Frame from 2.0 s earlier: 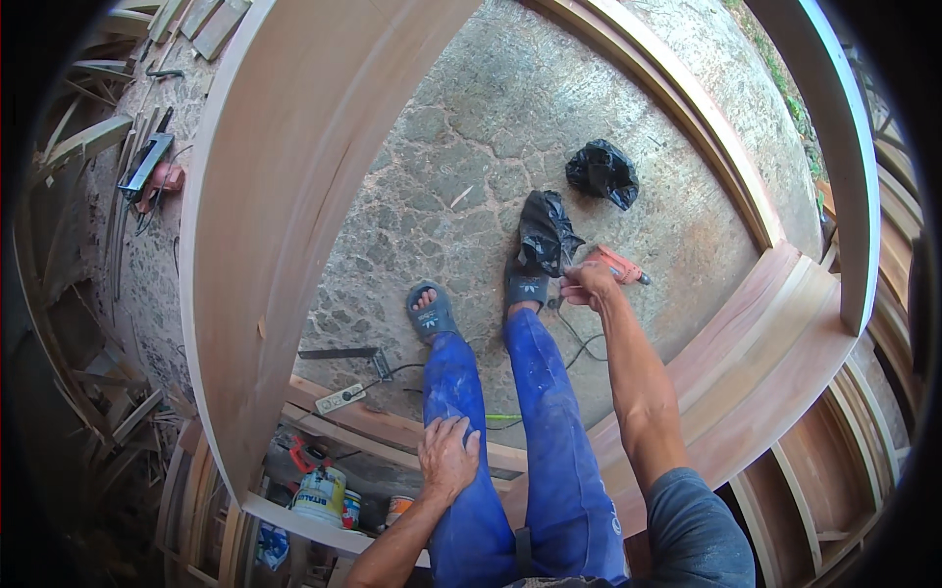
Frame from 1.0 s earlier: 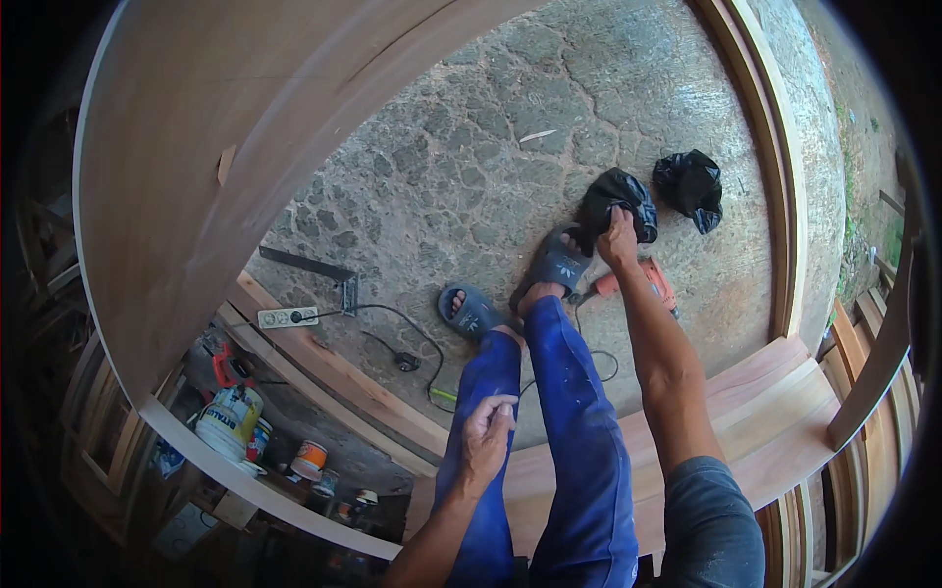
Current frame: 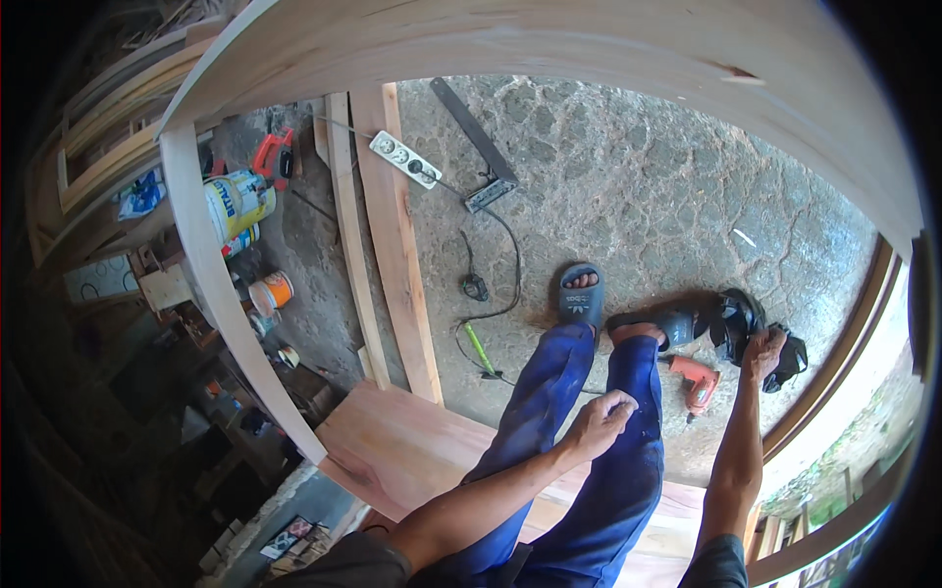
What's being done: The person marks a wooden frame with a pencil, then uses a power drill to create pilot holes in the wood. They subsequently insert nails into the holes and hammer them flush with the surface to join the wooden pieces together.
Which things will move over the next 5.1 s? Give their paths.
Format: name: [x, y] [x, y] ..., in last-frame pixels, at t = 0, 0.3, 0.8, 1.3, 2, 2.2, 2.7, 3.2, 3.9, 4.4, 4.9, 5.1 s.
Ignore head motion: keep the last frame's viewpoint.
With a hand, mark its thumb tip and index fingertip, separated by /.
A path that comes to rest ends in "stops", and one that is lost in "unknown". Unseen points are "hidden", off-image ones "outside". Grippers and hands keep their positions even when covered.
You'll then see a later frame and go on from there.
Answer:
green-handled hammer: [480, 350] [480, 350] [480, 350] [480, 350] [351, 503] [270, 519] [38, 356] hidden [47, 176] [74, 116] [131, 75] [132, 81]
left hand: [630, 407]/[633, 408] [568, 372]/[589, 368] [481, 355]/[489, 353] [505, 369]/[518, 378] [430, 485]/[436, 487] [353, 465]/[364, 463] [128, 306]/[131, 298] [85, 210]/[94, 208] [180, 93]/[190, 97] [201, 104]/[213, 103] [194, 107]/[202, 108] [198, 107]/[206, 107]
right hand: [762, 326]/[765, 328] [620, 372]/[620, 381] [512, 404]/[516, 386] [526, 377]/[529, 358] [403, 494]/[373, 479] [386, 467]/[379, 455] [129, 334]/[139, 326] [95, 203]/[106, 209] [155, 151]/[185, 153] [159, 94]/[192, 83] [165, 64]/[181, 55] [169, 62]/[183, 56]

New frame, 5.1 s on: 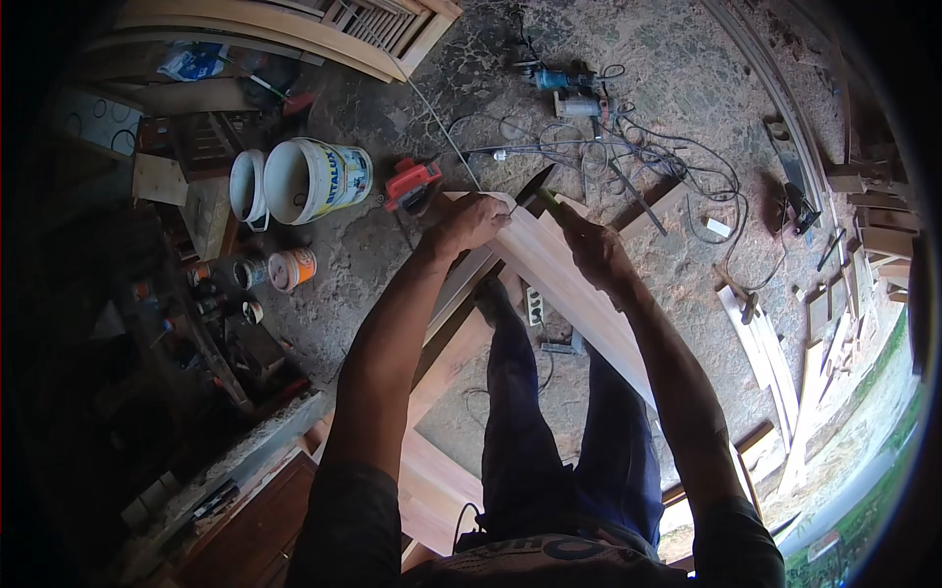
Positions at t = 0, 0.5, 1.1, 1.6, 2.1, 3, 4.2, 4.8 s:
green-handled hammer: [556, 209] [556, 211] [587, 221] [600, 252] [594, 247] [581, 306] [582, 206] [581, 192]
narrow wooden rail: [456, 285] [456, 285] [456, 285] [455, 302] [429, 318] [445, 299] [447, 296] [452, 295]
left hand: [506, 221]/[502, 217] [511, 219]/[505, 217] [482, 206]/[479, 209] [495, 235]/[507, 228] [497, 242]/[502, 230] [494, 232]/[504, 229] [494, 236]/[498, 232] [499, 235]/[507, 231]
right hand: [573, 219]/[566, 202] [573, 224]/[565, 203] [581, 245]/[576, 226] [560, 287]/[567, 263] [559, 287]/[568, 263] [540, 338]/[555, 322] [582, 237]/[583, 216] [588, 221]/[586, 194]

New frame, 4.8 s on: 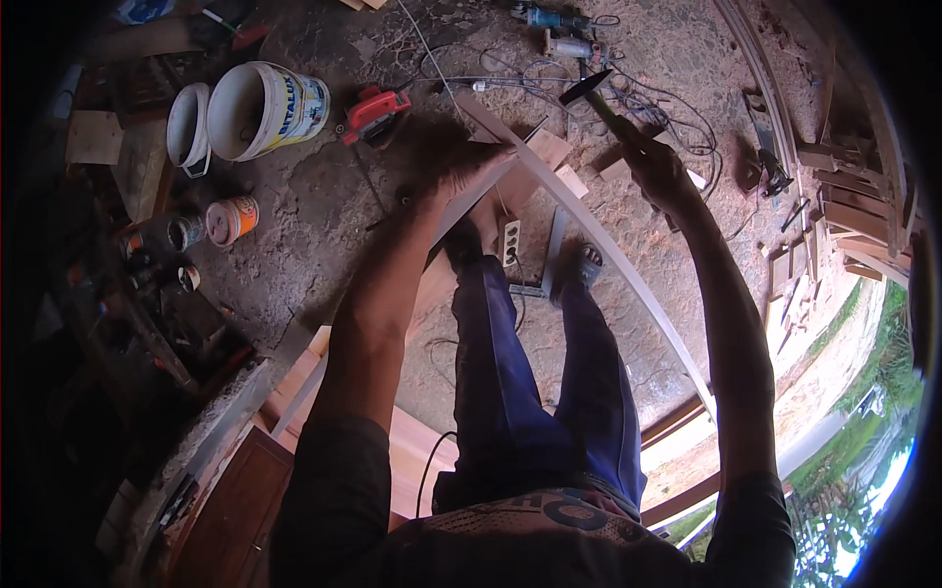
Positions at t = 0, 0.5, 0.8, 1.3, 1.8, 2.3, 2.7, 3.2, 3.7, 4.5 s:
green-handled hammer: [606, 115] [616, 151] [629, 128] [614, 110] [612, 115] [611, 145] [618, 155] [573, 195] [553, 181] [609, 142]
narrow wooden rail: [445, 220] [449, 222] [451, 225] [350, 322] [350, 325] [349, 330] [346, 345] stops
right hand: [627, 140]/[621, 114] [620, 183]/[617, 163] [632, 163]/[623, 148] [635, 141]/[627, 119] [626, 158]/[620, 131] [628, 181]/[621, 157] [633, 194]/[625, 169] [611, 170]/[579, 174] [600, 156]/[567, 159] [629, 188]/[619, 164]

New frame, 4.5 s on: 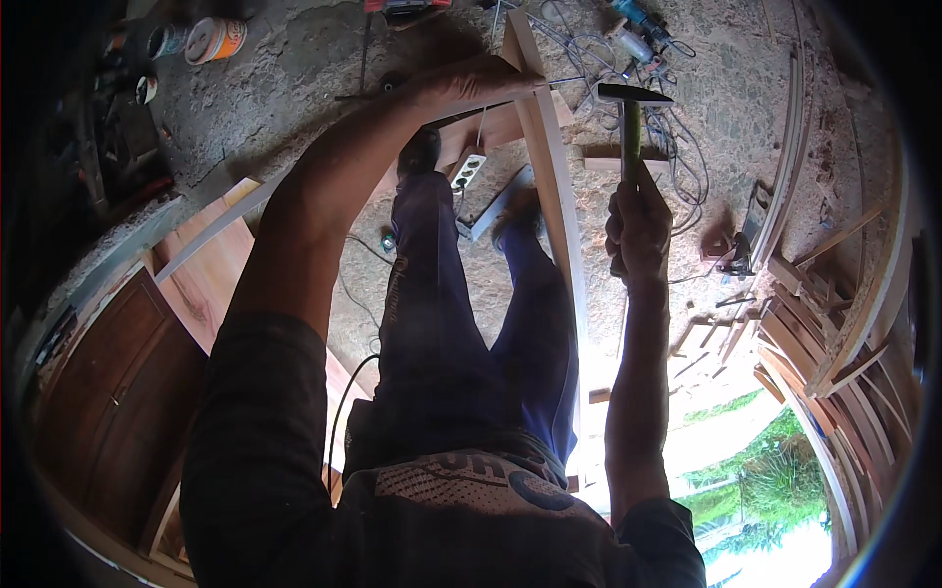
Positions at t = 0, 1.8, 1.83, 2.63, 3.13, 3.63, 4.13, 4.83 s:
green-handled hammer: [630, 135] [620, 137] [619, 135] [676, 127] [706, 132] [794, 235] [625, 126] [614, 120]
narrow wooden rail: [262, 194] [270, 190] [266, 192] [302, 164] [294, 173] [309, 159] stops
left hand: [546, 88]/[538, 85] [530, 91]/[504, 83] [522, 97]/[494, 86] [413, 134]/[389, 120] [403, 141]/[379, 131] [414, 135]/[393, 122] [415, 136]/[394, 121] [413, 130]/[393, 114]
right hand: [624, 184]/[625, 159] [619, 172]/[618, 151] [618, 172]/[616, 152] [685, 174]/[693, 151] [707, 182]/[723, 162] [731, 191]/[753, 184] [676, 173]/[704, 152] [688, 164]/[718, 149]

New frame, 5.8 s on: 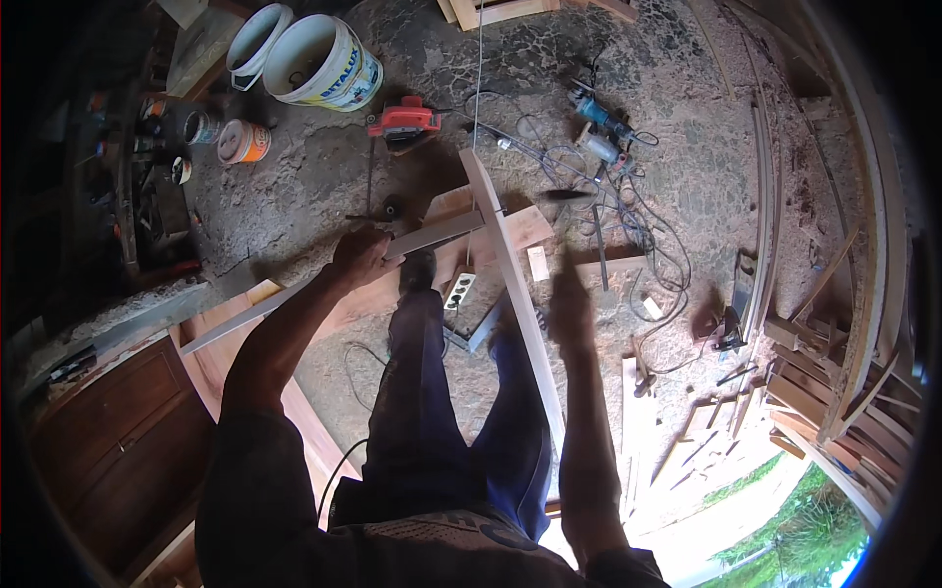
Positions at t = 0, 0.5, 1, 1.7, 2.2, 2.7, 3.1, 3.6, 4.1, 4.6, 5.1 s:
green-handled hammer: [567, 232] [600, 223] [738, 284] [757, 291] [526, 246] [670, 208] [709, 252] [529, 244] [624, 218] [569, 289] [521, 304]
right hand: [635, 273]/[664, 255] [611, 265]/[625, 241] [644, 265]/[662, 253] [661, 278]/[679, 260] [615, 269]/[628, 249] [640, 258]/[644, 239] [629, 258]/[639, 240] [566, 279]/[570, 255] [567, 270]/[572, 243] [557, 318]/[558, 316] [573, 332]/[549, 303]

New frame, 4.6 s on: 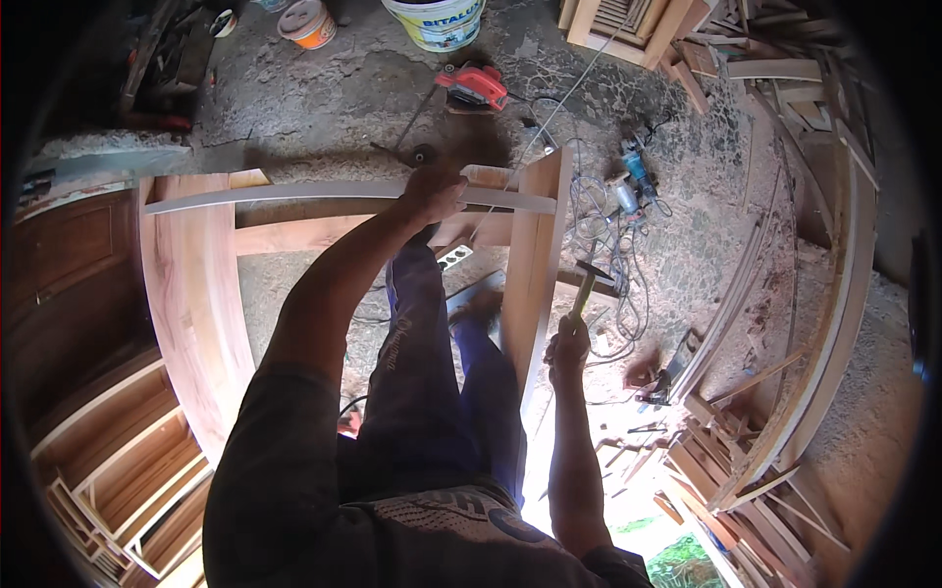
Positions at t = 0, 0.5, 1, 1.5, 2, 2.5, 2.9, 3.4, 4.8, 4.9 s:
green-handled hammer: [583, 297] [550, 293] [555, 269] [555, 240] [556, 281] [566, 240] [569, 278] [571, 243] [561, 276] [559, 285]
left hand: [460, 206]/[454, 188] [455, 195]/[452, 191] [458, 193]/[460, 189] [463, 190]/[464, 189] [464, 189]/[465, 186] [463, 191]/[464, 188] [465, 189]/[468, 185] [464, 189]/[466, 187] [539, 309]/[544, 300] [538, 315]/[543, 300]
right hand: [564, 316]/[563, 315] [588, 333]/[579, 302] [570, 273]/[583, 273] [580, 254]/[583, 250] [586, 282]/[588, 279] [597, 254]/[597, 246] [599, 271]/[600, 260] [605, 255]/[597, 238] [530, 333]/[534, 323] [526, 336]/[530, 332]

